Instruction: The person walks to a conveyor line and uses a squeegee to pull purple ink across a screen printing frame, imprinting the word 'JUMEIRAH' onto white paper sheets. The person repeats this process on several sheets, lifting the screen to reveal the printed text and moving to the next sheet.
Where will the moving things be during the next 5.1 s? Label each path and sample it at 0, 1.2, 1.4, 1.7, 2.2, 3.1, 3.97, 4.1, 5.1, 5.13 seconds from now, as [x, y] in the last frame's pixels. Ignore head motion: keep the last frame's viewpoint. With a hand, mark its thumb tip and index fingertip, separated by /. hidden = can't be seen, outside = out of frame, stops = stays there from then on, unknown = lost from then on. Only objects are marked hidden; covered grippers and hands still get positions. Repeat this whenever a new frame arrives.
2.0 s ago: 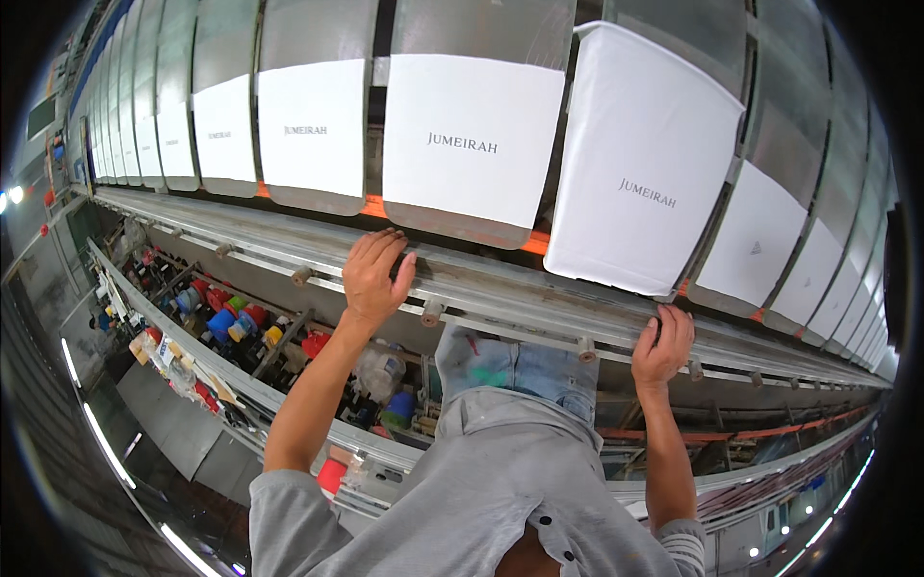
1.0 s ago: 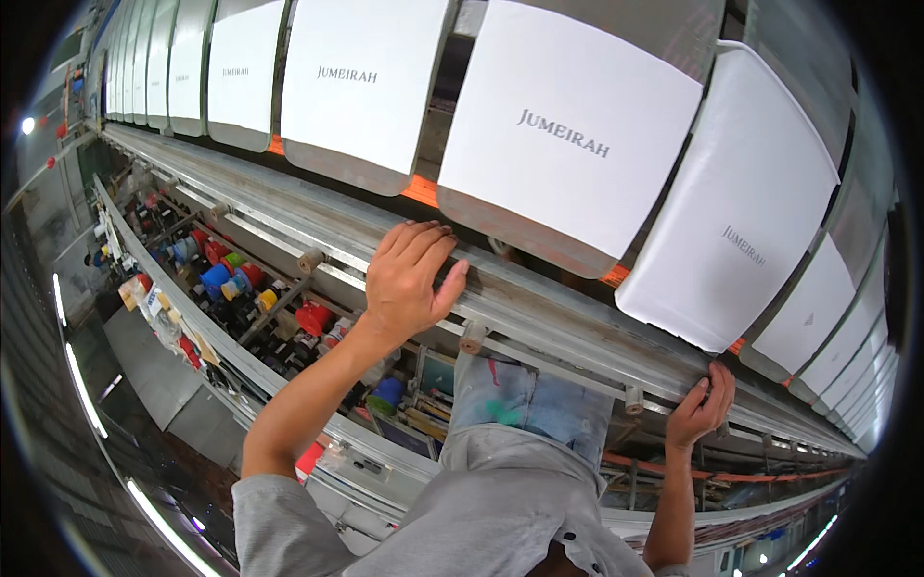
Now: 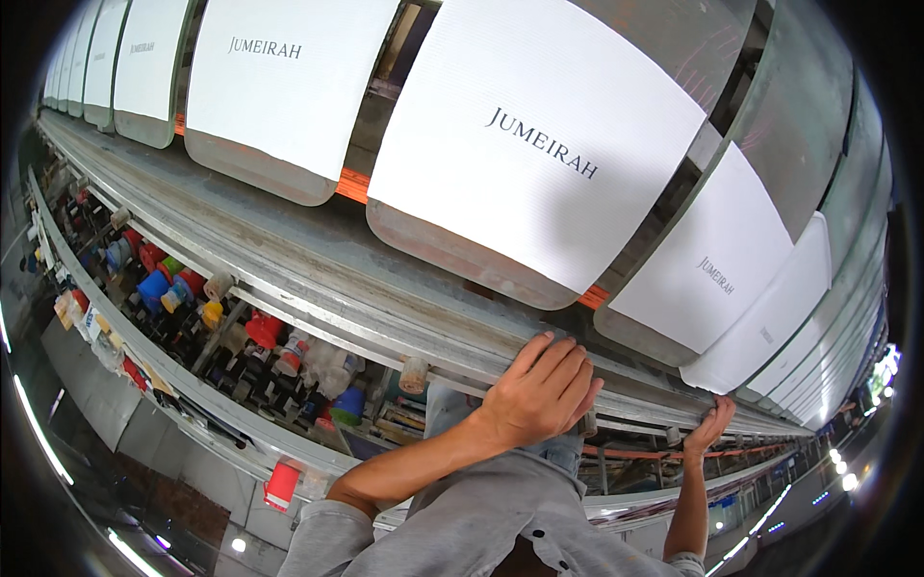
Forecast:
left hand: [590, 381]/[588, 363] [583, 376]/[583, 361] [587, 378]/[587, 363] [585, 428]/[580, 407] [335, 324]/[348, 309] unknown
right hand: [714, 409]/[717, 397] [710, 412]/[715, 399] [714, 411]/[720, 397] [720, 404]/[727, 392] [729, 412]/[736, 401] [733, 415]/[741, 401] [729, 416]/[738, 402] [723, 418]/[732, 405] [712, 401]/[722, 385] [712, 400]/[722, 384]

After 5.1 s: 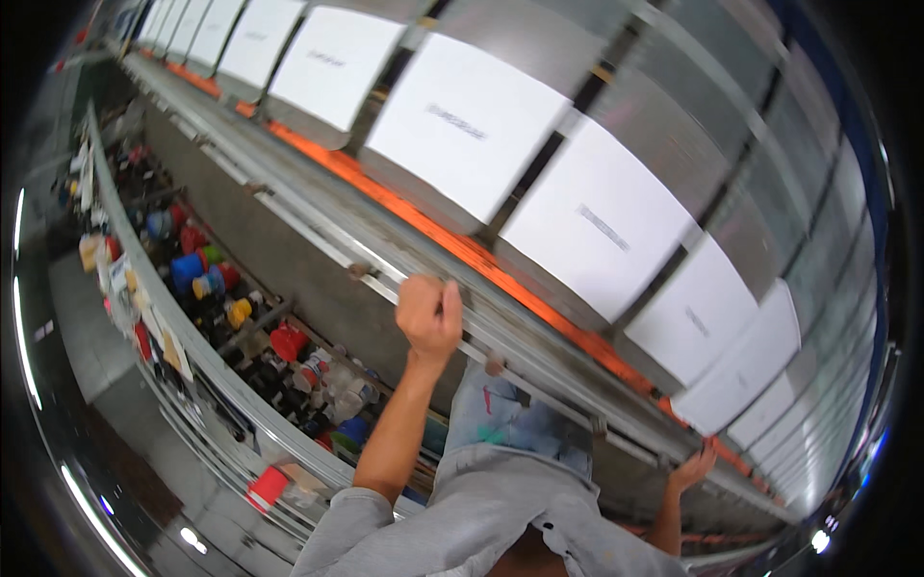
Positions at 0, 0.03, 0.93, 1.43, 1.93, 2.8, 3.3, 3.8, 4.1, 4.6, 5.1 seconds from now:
left hand: [449, 284]/[445, 292] [451, 281]/[447, 288] [446, 259]/[442, 258] [439, 251]/[434, 251] [428, 236]/[421, 240] [480, 394]/[475, 391] [427, 495]/[441, 485] outside [309, 410]/[320, 409] [245, 319]/[255, 322] [177, 221]/[180, 229]
right hand: [699, 452]/[709, 439] [699, 451]/[709, 438] [686, 446]/[699, 436] [684, 446]/[698, 437] [681, 441]/[696, 435] [696, 409]/[709, 405] [285, 510]/[274, 500] [214, 538]/[206, 531] [220, 368]/[219, 352] [269, 236]/[296, 231] [185, 169]/[197, 161]

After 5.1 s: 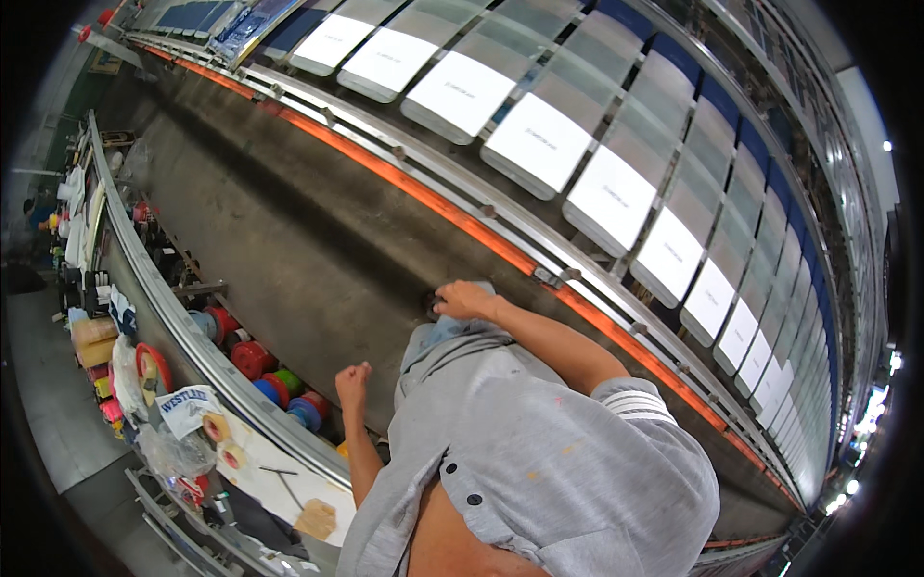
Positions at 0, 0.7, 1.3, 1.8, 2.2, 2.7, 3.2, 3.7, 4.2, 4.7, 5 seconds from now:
purple screen printing frame: [257, 22] [257, 22] [257, 22] [289, 19] [286, 5] outside [550, 455] [567, 554] [691, 529] [770, 485] [791, 430]
ink-stained squeegee: hidden [225, 19] [225, 19] [239, 31] [227, 9] [264, 19] [504, 286] [589, 482] [685, 478] [751, 441] [759, 406]
left hand: [368, 366]/[369, 377] [261, 238]/[262, 239] [187, 46]/[189, 48] [244, 31]/[242, 33] outside/[232, 1] [259, 0]/outside [523, 281]/[563, 304] [606, 489]/[596, 488] [702, 477]/[693, 477] [767, 440]/[760, 435] [770, 400]/[765, 395]
right hand: [438, 311]/[444, 301] [261, 155]/[269, 158] [293, 65]/[297, 71] [300, 40]/[298, 60] [306, 22]/[296, 45] [326, 83]/[358, 104] [467, 480]/[470, 478] [465, 543]/[465, 538] [617, 554]/[613, 552] [716, 514]/[715, 520] [766, 450]/[768, 452]

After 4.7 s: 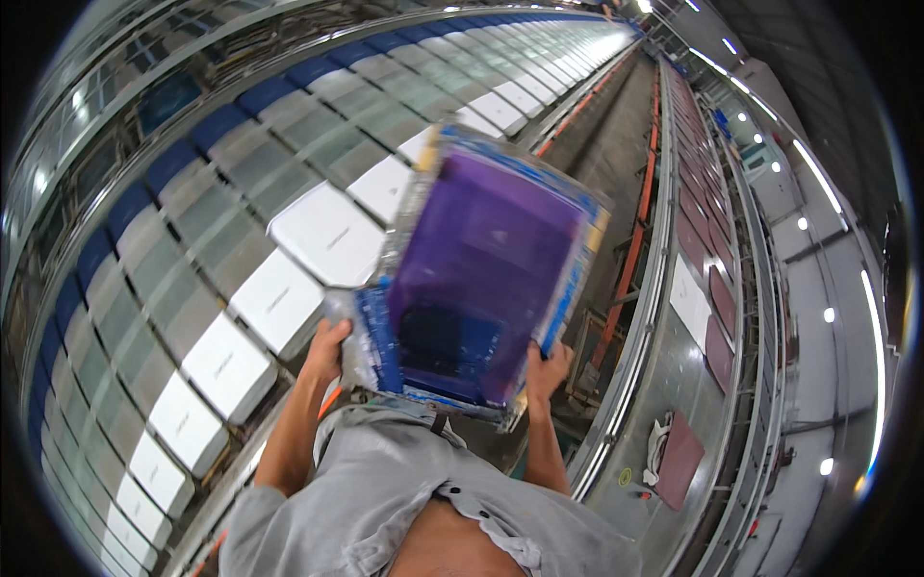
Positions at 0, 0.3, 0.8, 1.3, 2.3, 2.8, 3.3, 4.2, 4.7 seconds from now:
purple screen printing frame: [479, 271] [391, 193] [329, 199] [323, 208] [325, 190] [325, 190] [325, 190] [325, 214] [265, 272]
ink-stained squeegee: [362, 339] [320, 300] [304, 302] [308, 306] [357, 253] [344, 245] [334, 237] [365, 270] [316, 319]
left hand: [347, 323]/[362, 308] [299, 291]/[307, 283] [287, 303]/[288, 307] [292, 307]/[292, 311] [349, 264]/[348, 257] [332, 254]/[334, 253] [320, 246]/[323, 242] [360, 284]/[356, 269] [304, 340]/[300, 323]
right hand: [534, 346]/[549, 341] [449, 219]/[459, 207] [381, 195]/[387, 181] [377, 202]/[384, 186] [373, 238]/[358, 225] [358, 232]/[358, 229] [348, 222]/[348, 221] [366, 200]/[371, 184] [324, 240]/[330, 219]

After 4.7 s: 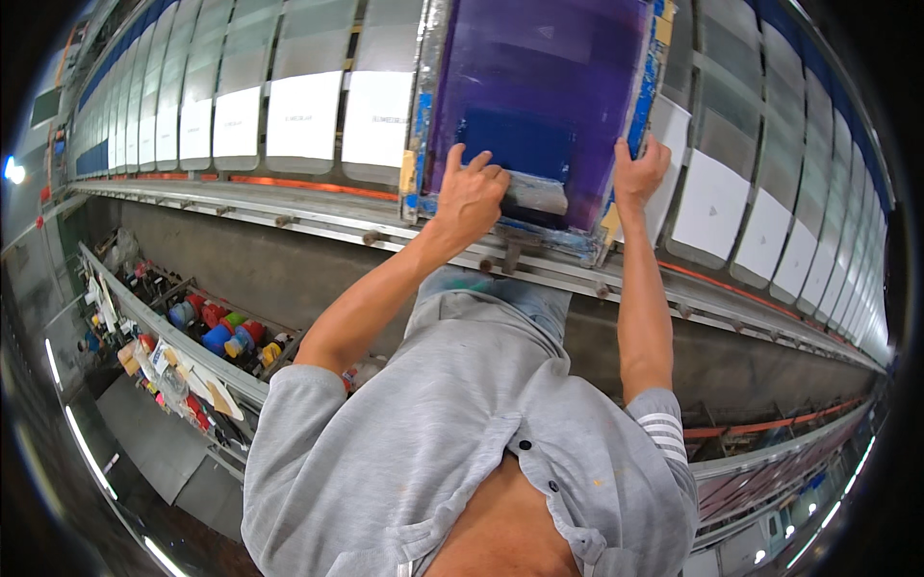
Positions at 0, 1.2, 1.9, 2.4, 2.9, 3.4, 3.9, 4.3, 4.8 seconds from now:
purple screen printing frame: [534, 104] [524, 113] [524, 113] [517, 124] [459, 87] [415, 82] [428, 98] [404, 87] [404, 87]
ink-stained squeegee: [520, 190] [529, 112] [514, 171] [513, 153] [436, 171] [389, 160] [402, 166] [411, 97] [406, 132]
left hand: [486, 191]/[503, 173] [500, 107]/[510, 108] [488, 169]/[499, 170] [481, 151]/[504, 140] [404, 174]/[424, 162] [365, 161]/[381, 150] [383, 168]/[389, 165] [385, 98]/[391, 98] [374, 133]/[387, 130]
right hand: [620, 140]/[649, 135] [554, 133]/[553, 112] [538, 188]/[540, 177] [601, 142]/[637, 135] [552, 119]/[576, 116] [509, 111]/[540, 99] [527, 115]/[554, 104] [424, 107]/[429, 77] [426, 142]/[428, 131]

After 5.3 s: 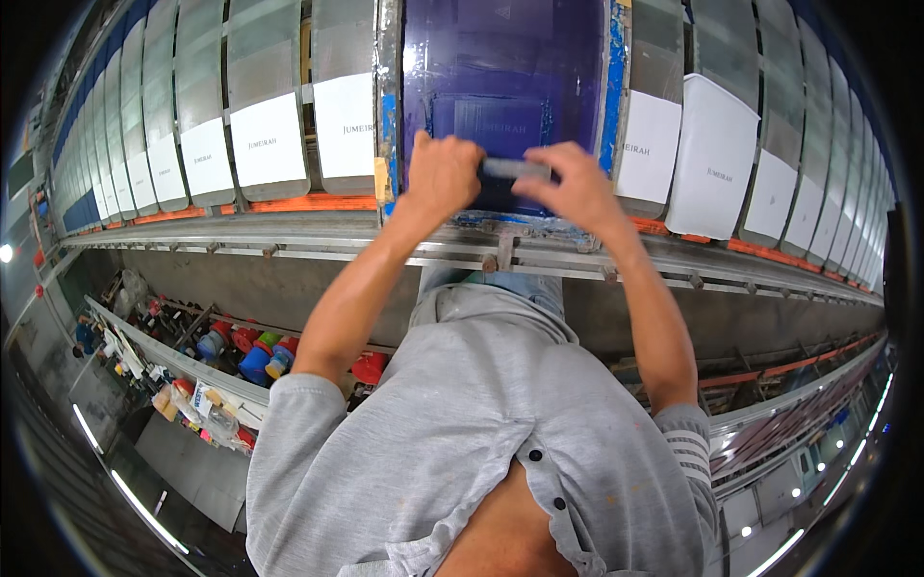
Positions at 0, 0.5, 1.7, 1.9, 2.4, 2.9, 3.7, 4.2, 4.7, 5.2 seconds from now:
purple screen printing frame: [501, 94] [497, 97] [385, 90] [375, 94] [367, 106] [367, 106] [371, 95] [272, 96] [278, 95] [283, 100]
ink-stained squeegee: [501, 169] [486, 192] [377, 179] [371, 187] [374, 148] [371, 134] [357, 193] [273, 189] [271, 183] [273, 181]
left hand: [462, 167]/[476, 162] [462, 198]/[476, 177] [351, 185]/[357, 180] [352, 189]/[360, 184] [349, 155]/[365, 146] [344, 141]/[361, 129] [340, 200]/[349, 180] [253, 202]/[264, 178] stops
right hand: [523, 185]/[532, 156] [600, 106]/[626, 92] [492, 93]/[522, 77] [470, 91]/[503, 68] [397, 154]/[393, 142] [393, 140]/[390, 131] [481, 89]/[512, 66] [357, 98]/[378, 74] [349, 99]/[371, 76] [360, 100]/[379, 80]

